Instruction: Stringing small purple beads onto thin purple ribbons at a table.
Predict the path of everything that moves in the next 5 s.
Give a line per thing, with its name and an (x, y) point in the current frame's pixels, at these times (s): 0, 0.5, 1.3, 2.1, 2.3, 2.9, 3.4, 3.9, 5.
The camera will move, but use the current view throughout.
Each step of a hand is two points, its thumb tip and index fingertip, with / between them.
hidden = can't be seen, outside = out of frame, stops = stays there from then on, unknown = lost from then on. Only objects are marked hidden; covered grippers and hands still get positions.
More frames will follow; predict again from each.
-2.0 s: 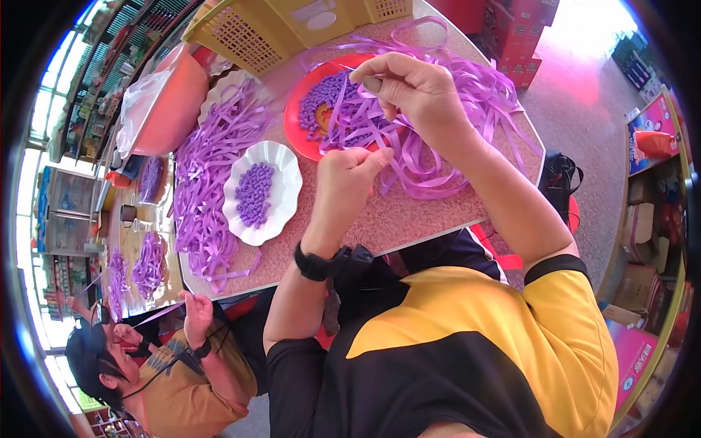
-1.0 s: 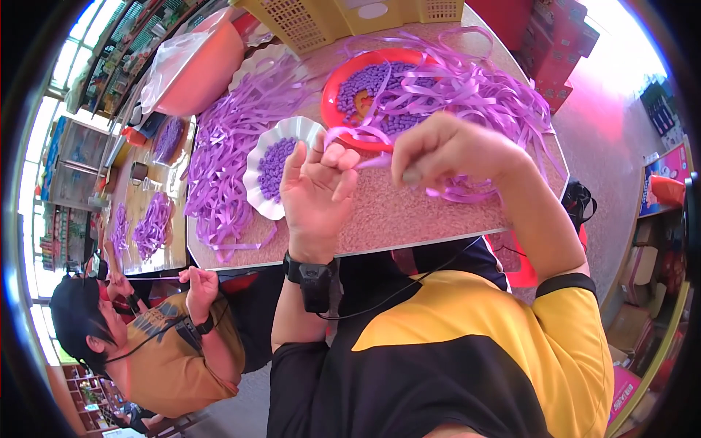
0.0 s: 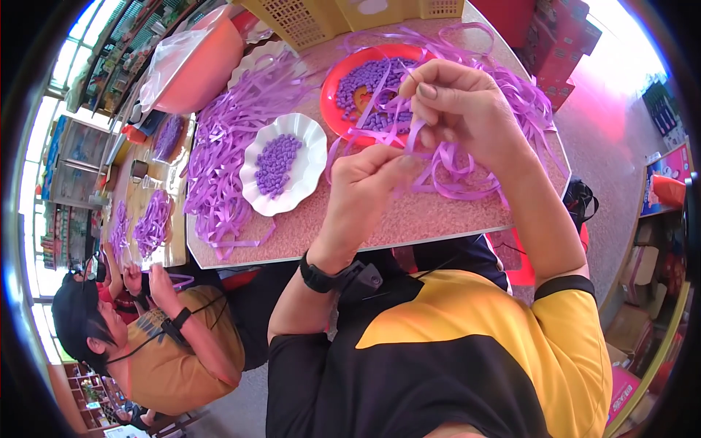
thin metal needle: (406, 69) (390, 84) (391, 116) (394, 121) (392, 119) (403, 106) (399, 127) (400, 126) hidden
thin purple ribbon: (394, 140) (385, 146) (394, 145) (395, 150) (394, 151) (390, 150) (391, 154) (390, 153) (377, 138)
left hand: (412, 164)/(416, 166) (326, 110)/(345, 124) (374, 118)/(381, 114) (380, 128)/(389, 121) (383, 128)/(387, 116) (367, 123)/(369, 123) (390, 126)/(388, 122) (390, 126)/(386, 126) (332, 100)/(336, 102)
right hand: (422, 86)/(407, 93) (407, 96)/(397, 104) (420, 115)/(407, 106) (420, 126)/(409, 110) (420, 126)/(410, 110) (436, 98)/(429, 90) (416, 122)/(411, 117) (423, 122)/(419, 115) (461, 91)/(459, 90)

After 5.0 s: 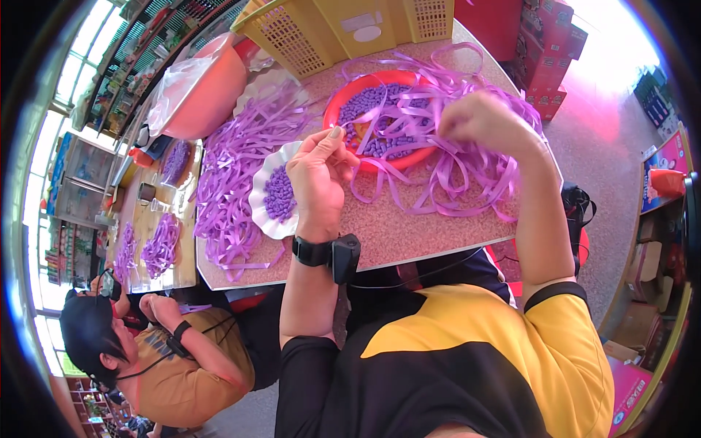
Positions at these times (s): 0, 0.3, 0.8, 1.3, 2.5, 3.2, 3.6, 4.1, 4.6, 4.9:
thin metal needle: hidden hidden hidden (416, 105) (395, 116) (392, 137) (391, 145) (391, 147) (394, 151) (389, 137)
thin purple ribbon: (378, 164) (353, 152) (266, 64) hidden hidden hidden hidden hidden hidden hidden
thin purple ribbon: hidden hidden hidden (382, 173) (384, 161) (402, 165) (398, 167) (395, 169) stops
left hand: (335, 130)/(339, 132) (303, 119)/(318, 123) (163, 63)/(173, 65) (313, 135)/(310, 130) (356, 117)/(356, 115) (382, 144)/(376, 138) (382, 150)/(374, 142) (379, 151)/(375, 143) (385, 157)/(382, 148) (380, 162)/(375, 151)
right hand: (453, 115)/(452, 114) (541, 104)/(533, 93) (474, 99)/(464, 100) (430, 102)/(419, 99) (421, 120)/(415, 115) (419, 133)/(407, 127) (421, 138)/(406, 134) (417, 145)/(404, 140) (407, 153)/(396, 146) (411, 132)/(400, 125)

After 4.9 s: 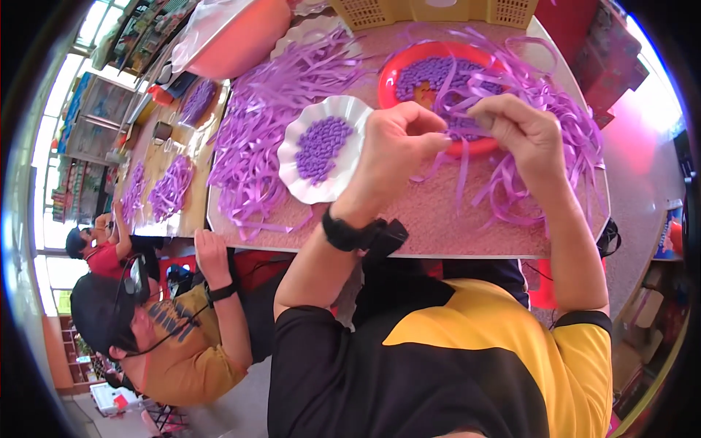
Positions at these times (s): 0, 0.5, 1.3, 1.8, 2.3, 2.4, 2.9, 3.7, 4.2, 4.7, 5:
thin metal needle: (460, 117) (461, 118) (446, 107) (453, 103) (462, 100) (472, 94) (448, 140) (452, 113) (463, 105) (456, 124) (453, 129)
thin purple ribbon: (464, 159) (470, 175) (480, 169) (480, 161) (485, 163) (480, 163) (476, 185) (437, 142) (454, 138) (468, 154) (464, 155)
small purple bead: hidden hidden (422, 99) (441, 98) (444, 124) (445, 130) (447, 155) hidden hidden hidden hidden
left hand: (442, 142)/(438, 128) (327, 170)/(330, 160) (409, 101)/(420, 101) (431, 99)/(439, 97) (450, 137)/(451, 135) (446, 153)/(440, 153) (448, 164)/(447, 163) (362, 134)/(382, 146) (405, 99)/(418, 87) (434, 126)/(440, 127) (435, 133)/(439, 131)
right hand: (486, 119)/(476, 108) (491, 126)/(481, 115) (484, 122)/(464, 109) (489, 120)/(470, 106) (486, 112)/(478, 99) (488, 112)/(481, 100) (461, 146)/(452, 144) (472, 123)/(464, 119) (486, 116)/(479, 107) (488, 128)/(472, 119) (486, 131)/(470, 122)

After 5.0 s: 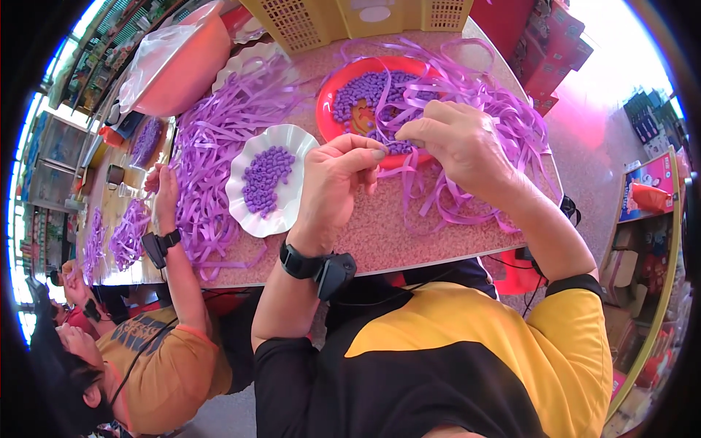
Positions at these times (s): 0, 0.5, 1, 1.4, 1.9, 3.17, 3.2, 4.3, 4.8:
thin metal needle: (392, 143) (395, 149) (398, 153) (404, 146) (401, 150) (415, 155) (415, 155) hidden hidden
thin purple ribbon: (405, 169) (405, 171) (404, 173) (400, 174) (401, 174) (405, 189) (405, 189) (387, 110) (218, 77)
left hand: (375, 150)/(379, 148) (379, 155)/(382, 153) (382, 160)/(385, 159) (373, 158)/(376, 158) (374, 159)/(376, 160) (409, 164)/(407, 159) (408, 163)/(406, 158) (336, 116)/(352, 124) (108, 34)/(113, 34)
right hand: (425, 141)/(409, 134) (424, 145)/(408, 138) (428, 149)/(413, 141) (435, 137)/(426, 124) (432, 149)/(425, 140) (431, 155)/(425, 149) (431, 155)/(425, 149) (494, 146)/(492, 147) (460, 154)/(458, 149)

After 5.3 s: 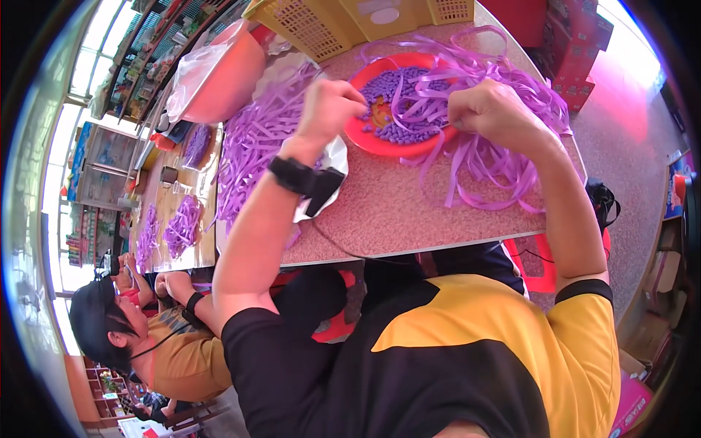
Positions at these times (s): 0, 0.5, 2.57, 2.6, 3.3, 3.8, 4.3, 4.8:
thin metal needle: hidden hidden (405, 119) (407, 120) (388, 136) (386, 150) stops
thin purple ribbon: hidden (397, 117) (419, 166) (419, 167) (420, 179) stops
left hand: (358, 106)/(356, 100) (387, 118)/(383, 114) (355, 157)/(354, 151) (340, 161)/(340, 155) (315, 175)/(317, 170) (319, 171)/(322, 166) (325, 177)/(328, 172) (329, 178)/(330, 173)
right hand: (463, 123)/(461, 118) (460, 107)/(456, 103) (427, 124)/(414, 119) (428, 127)/(416, 124) (407, 143)/(400, 143) (411, 151)/(402, 148) stops

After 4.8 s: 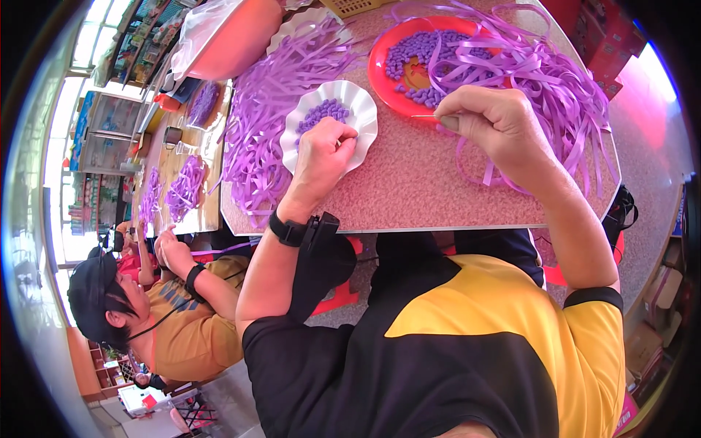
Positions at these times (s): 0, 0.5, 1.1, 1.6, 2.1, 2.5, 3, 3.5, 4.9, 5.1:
thin metal needle: (425, 117) (420, 118) (422, 118) (416, 122) (420, 120) (420, 125) (421, 101) (432, 70) (445, 95) (443, 95)
thin purple ribbon: (460, 157) (458, 156) (461, 156) (463, 159) (462, 157) (461, 159) (465, 162) (495, 176) (455, 140) (453, 139)
left hand: (350, 140)/(352, 135) (356, 140)/(356, 138) (369, 133)/(366, 131) (383, 117)/(392, 117) (390, 115)/(402, 117) (392, 119)/(402, 118) (435, 131)/(437, 119) (472, 172)/(482, 168) (430, 103)/(436, 105) (430, 104)/(436, 106)
right hand: (454, 119)/(447, 115) (454, 119)/(445, 113) (455, 120)/(445, 112) (455, 122)/(437, 113) (451, 122)/(436, 112) (450, 124)/(434, 116) (441, 109)/(420, 90) (454, 80)/(441, 73) (475, 97)/(460, 87) (473, 100)/(460, 88)

